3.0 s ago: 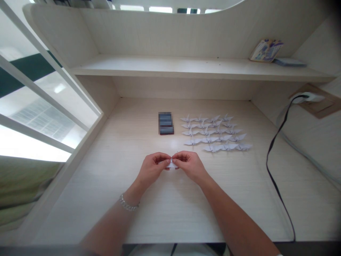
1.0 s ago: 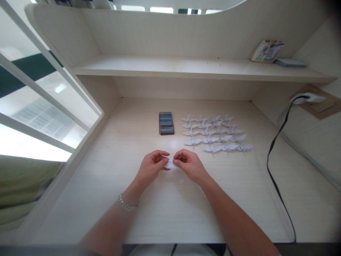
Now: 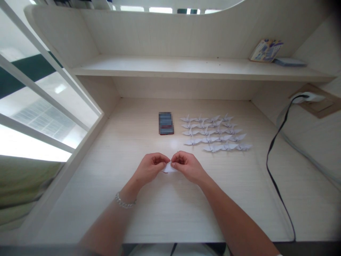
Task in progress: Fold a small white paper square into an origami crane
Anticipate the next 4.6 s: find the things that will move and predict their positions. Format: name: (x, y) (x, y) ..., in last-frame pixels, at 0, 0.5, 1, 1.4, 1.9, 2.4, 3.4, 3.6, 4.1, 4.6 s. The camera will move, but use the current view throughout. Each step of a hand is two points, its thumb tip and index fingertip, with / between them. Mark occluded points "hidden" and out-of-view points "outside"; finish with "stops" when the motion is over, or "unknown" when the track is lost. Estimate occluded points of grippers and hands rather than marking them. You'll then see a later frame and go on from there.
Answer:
small white folded origami paper: (169, 168) (171, 165) (172, 168) (172, 164) (171, 165) (171, 164) (171, 158) (171, 159) (169, 152) (172, 154)
left hand: (167, 165)/(170, 162) (169, 163)/(170, 159) (171, 165)/(170, 160) (170, 163)/(168, 159) (169, 165)/(170, 160) (170, 164)/(169, 160) (168, 158)/(167, 154) (171, 159)/(170, 159) (167, 156)/(168, 153) (167, 158)/(166, 155)
right hand: (173, 165)/(172, 163) (174, 163)/(172, 161) (176, 166)/(173, 163) (177, 163)/(174, 158) (176, 164)/(174, 161) (176, 164)/(173, 158) (173, 161)/(175, 149) (174, 162)/(174, 150) (176, 155)/(172, 153) (175, 155)/(172, 155)

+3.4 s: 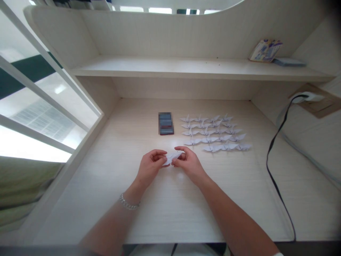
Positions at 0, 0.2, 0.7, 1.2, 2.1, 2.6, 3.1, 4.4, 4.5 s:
left hand: (168, 158)/(167, 154) (171, 159)/(170, 160) (167, 156)/(168, 153) (167, 158)/(166, 155) (170, 162)/(170, 161) (171, 163)/(171, 160) (170, 162)/(169, 156) (169, 160)/(167, 155) (169, 160)/(166, 155)
right hand: (173, 161)/(175, 149) (174, 163)/(174, 150) (176, 156)/(172, 153) (175, 155)/(172, 155) (172, 163)/(171, 161) stops

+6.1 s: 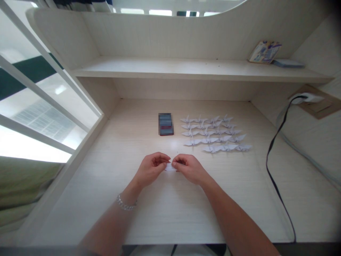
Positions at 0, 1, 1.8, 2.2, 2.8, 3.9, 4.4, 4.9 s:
small white folded origami paper: (170, 167) (171, 168) (170, 169) (170, 168) (168, 154) stops
left hand: (167, 165)/(170, 160) (170, 165)/(171, 162) (169, 166)/(170, 163) (169, 163)/(170, 156) (169, 159)/(170, 159) stops
right hand: (174, 165)/(173, 167) (176, 166)/(172, 168) (175, 166)/(173, 169) (174, 166)/(173, 169) (172, 158)/(170, 158) (174, 155)/(174, 154) stops

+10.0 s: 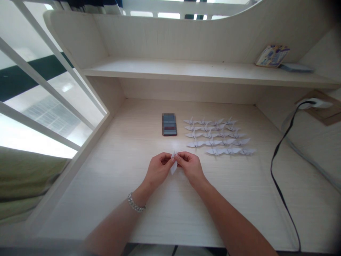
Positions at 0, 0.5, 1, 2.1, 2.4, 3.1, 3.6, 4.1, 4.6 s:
small white folded origami paper: (174, 163) (173, 163) (174, 165) (175, 166) (175, 167) (176, 169) (176, 161) (174, 161) (177, 157)
left hand: (176, 159)/(176, 159) (175, 159)/(176, 159) (178, 162)/(177, 161) (178, 163)/(177, 164) (179, 164)/(178, 165) (180, 167)/(178, 168) (179, 165)/(178, 165) (173, 160)/(170, 151) (172, 156)/(168, 152)
right hand: (176, 157)/(174, 157) (176, 156)/(175, 156) (177, 155)/(176, 155) (176, 160)/(179, 152) (177, 158)/(181, 152) (178, 158)/(181, 155) (179, 156)/(181, 153) (176, 161)/(174, 162) (178, 155)/(177, 157)

